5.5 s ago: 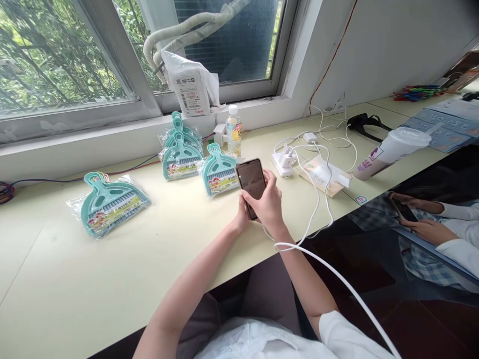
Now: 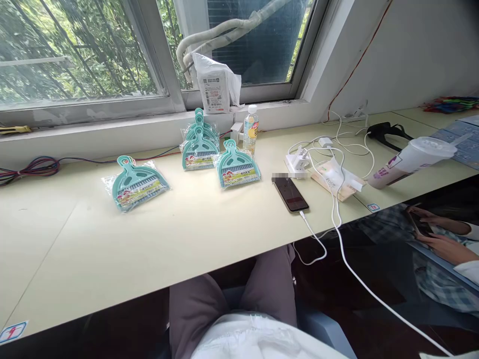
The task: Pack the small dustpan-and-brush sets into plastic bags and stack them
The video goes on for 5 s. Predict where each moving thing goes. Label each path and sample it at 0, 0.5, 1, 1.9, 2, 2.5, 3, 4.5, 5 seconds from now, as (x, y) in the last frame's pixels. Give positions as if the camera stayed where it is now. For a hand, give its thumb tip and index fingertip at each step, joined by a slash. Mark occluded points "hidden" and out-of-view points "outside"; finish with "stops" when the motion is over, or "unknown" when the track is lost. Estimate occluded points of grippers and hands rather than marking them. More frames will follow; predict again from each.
black smartphone: (290, 193) (290, 193) (290, 193) (273, 180) (271, 177) (278, 190) stops
teal dustpan: (137, 183) (137, 183) (137, 183) (140, 184) (142, 184) (143, 186) (183, 179) (196, 191) (194, 203)
small teal brush: (137, 182) (137, 182) (137, 182) (139, 183) (141, 183) (142, 186) (183, 178) (198, 189) (197, 202)
colorful label card: (140, 191) (140, 191) (140, 191) (141, 196) (142, 196) (140, 201) (179, 194) (199, 233) (189, 258)
clear plastic bag: (135, 185) (135, 185) (135, 185) (137, 187) (139, 187) (140, 189) (179, 184) (138, 196) (127, 200)

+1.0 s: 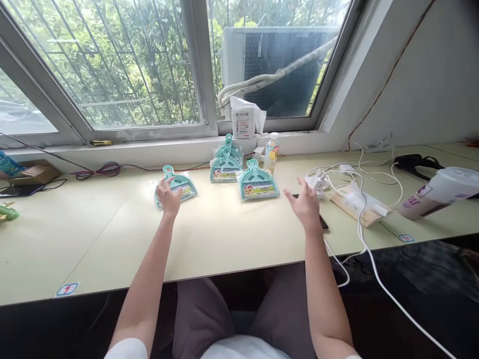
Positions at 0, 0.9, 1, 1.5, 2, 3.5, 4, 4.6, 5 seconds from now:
black smartphone: (317, 218) (290, 196) (288, 193) (294, 200) stops
teal dustpan: (177, 186) (174, 189) (175, 189) (177, 190) (210, 187) (220, 197) (218, 207) (221, 195) (202, 194)
small teal brush: (177, 185) (174, 188) (175, 188) (176, 189) (210, 186) (223, 195) (220, 206) (222, 194) (204, 194)
colorful label card: (182, 191) (176, 196) (177, 196) (178, 198) (212, 192) (230, 207) (228, 213) (226, 207) (226, 219)
clear plastic bag: (177, 188) (172, 190) (173, 190) (175, 192) (207, 189) (176, 194) (169, 195) (155, 199) (155, 199)
left hand: (178, 188)/(171, 179) (160, 200)/(156, 199) (160, 199)/(157, 200) (158, 198)/(159, 194) (197, 196)/(197, 191) (183, 185)/(195, 185) (187, 190)/(190, 193) (209, 193)/(210, 188) (187, 190)/(190, 189)
right hand: (286, 194)/(296, 183) (288, 200)/(302, 189) (287, 197)/(300, 189) (279, 186)/(284, 176) (217, 208)/(210, 206) (233, 196)/(236, 192) (229, 203)/(232, 196) (233, 196)/(234, 192) (230, 209)/(228, 198)

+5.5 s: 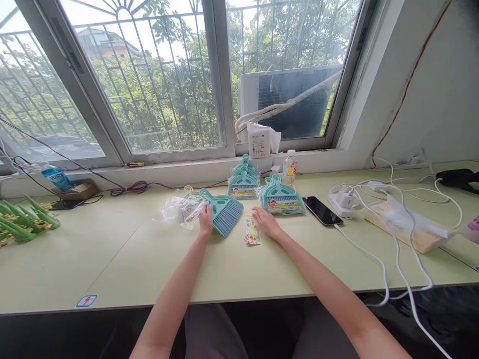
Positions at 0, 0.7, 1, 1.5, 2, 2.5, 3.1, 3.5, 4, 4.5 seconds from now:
teal dustpan: (222, 211) (232, 213) (234, 214) (213, 200) (232, 229) (232, 229) (242, 227) stops
small teal brush: (225, 212) (234, 214) (235, 211) (264, 202) (268, 230) (266, 229) (243, 226) stops
bagged teal dustpan set: (281, 198) (247, 191) stops
left hand: (211, 205)/(213, 204) (224, 206)/(225, 202) (230, 214)/(230, 203) (197, 196)/(202, 199) (221, 214)/(221, 220) (222, 216)/(221, 217) (240, 214)/(241, 207) stops
right hand: (255, 214)/(251, 210) (245, 212)/(243, 204) (235, 211)/(237, 206) (266, 191)/(260, 197) (262, 217)/(266, 218) (261, 217)/(264, 218) (243, 214)/(248, 215) (247, 210)/(248, 204) (246, 211)/(245, 208) (245, 210)/(246, 208)

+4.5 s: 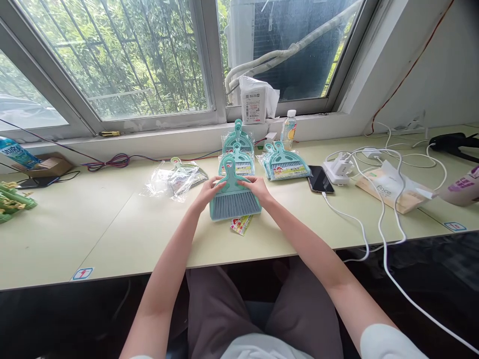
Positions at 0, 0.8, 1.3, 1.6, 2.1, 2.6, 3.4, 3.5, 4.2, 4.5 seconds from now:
teal dustpan: (234, 196) (215, 176) (230, 183) (230, 182) (227, 174) (235, 172) (234, 183) (233, 183) (227, 187) (234, 177)
small teal brush: (234, 196) (217, 178) (230, 181) (230, 180) (227, 173) (235, 171) (234, 181) (233, 181) (227, 185) (234, 175)
colorful label card: (241, 223) (244, 220) (234, 191) (233, 191) (232, 184) (240, 179) (240, 188) (239, 188) (234, 192) (239, 183)
clear plastic bag: (168, 182) (168, 182) (168, 182) (168, 182) (168, 182) (169, 182) (187, 179) (188, 179) (199, 174) (214, 163)
left hand: (228, 184)/(230, 180) (207, 178)/(205, 173) (221, 179)/(224, 180) (226, 189)/(224, 180) (223, 182)/(216, 171) (193, 183)/(190, 172) (199, 185)/(202, 181) (203, 188)/(203, 178) (204, 185)/(213, 173) (213, 181)/(210, 165)
right hand: (237, 181)/(238, 179) (249, 208)/(247, 203) (242, 185)/(243, 181) (244, 183)/(243, 176) (235, 184)/(235, 181) (243, 179)/(244, 176) (243, 186)/(243, 183) (242, 186)/(242, 184) (238, 188)/(238, 185) (242, 183)/(243, 181)

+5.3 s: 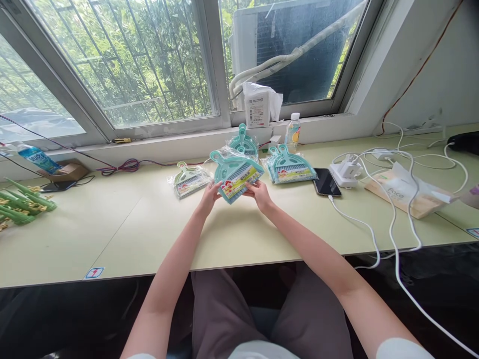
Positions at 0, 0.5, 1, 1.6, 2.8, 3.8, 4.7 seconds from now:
teal dustpan: (236, 176) (235, 174) (238, 173) (232, 186) (229, 189) (239, 172) (236, 173)
small teal brush: (236, 175) (235, 173) (238, 172) (232, 184) (230, 185) (239, 172) (236, 172)
colorful label card: (240, 182) (241, 182) (244, 181) (238, 191) (237, 194) (245, 181) (240, 182)
clear plastic bag: (232, 171) (233, 171) (235, 170) (228, 184) (227, 188) (239, 173) (236, 174)
left hand: (222, 182)/(223, 175) (225, 182)/(230, 180) (236, 190)/(214, 168) (228, 189)/(234, 185) (236, 193)/(241, 181) (235, 185)/(234, 180) (229, 184)/(231, 178)
right hand: (243, 182)/(246, 181) (243, 182)/(245, 181) (245, 181)/(247, 180) (238, 190)/(240, 186) (237, 192)/(238, 188) (248, 180)/(250, 178) (245, 180)/(247, 179)

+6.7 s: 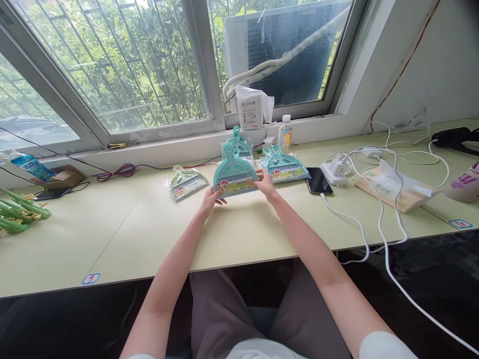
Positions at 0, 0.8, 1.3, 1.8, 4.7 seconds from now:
teal dustpan: (235, 174) (284, 171) (275, 165) (279, 165) (279, 165)
small teal brush: (235, 173) (284, 170) (275, 164) (279, 164) (279, 164)
colorful label card: (237, 184) (285, 179) (276, 174) stops
clear plastic bag: (235, 176) (284, 172) (275, 167) (279, 167) (279, 167)
left hand: (225, 187)/(225, 187) (224, 190)/(227, 191) (225, 194)/(228, 192) (181, 192)/(169, 190) (187, 191)/(178, 189)
right hand: (247, 179)/(253, 172) (299, 175)/(305, 169) (291, 171)/(296, 166) (291, 174)/(299, 166) (283, 174)/(272, 170)

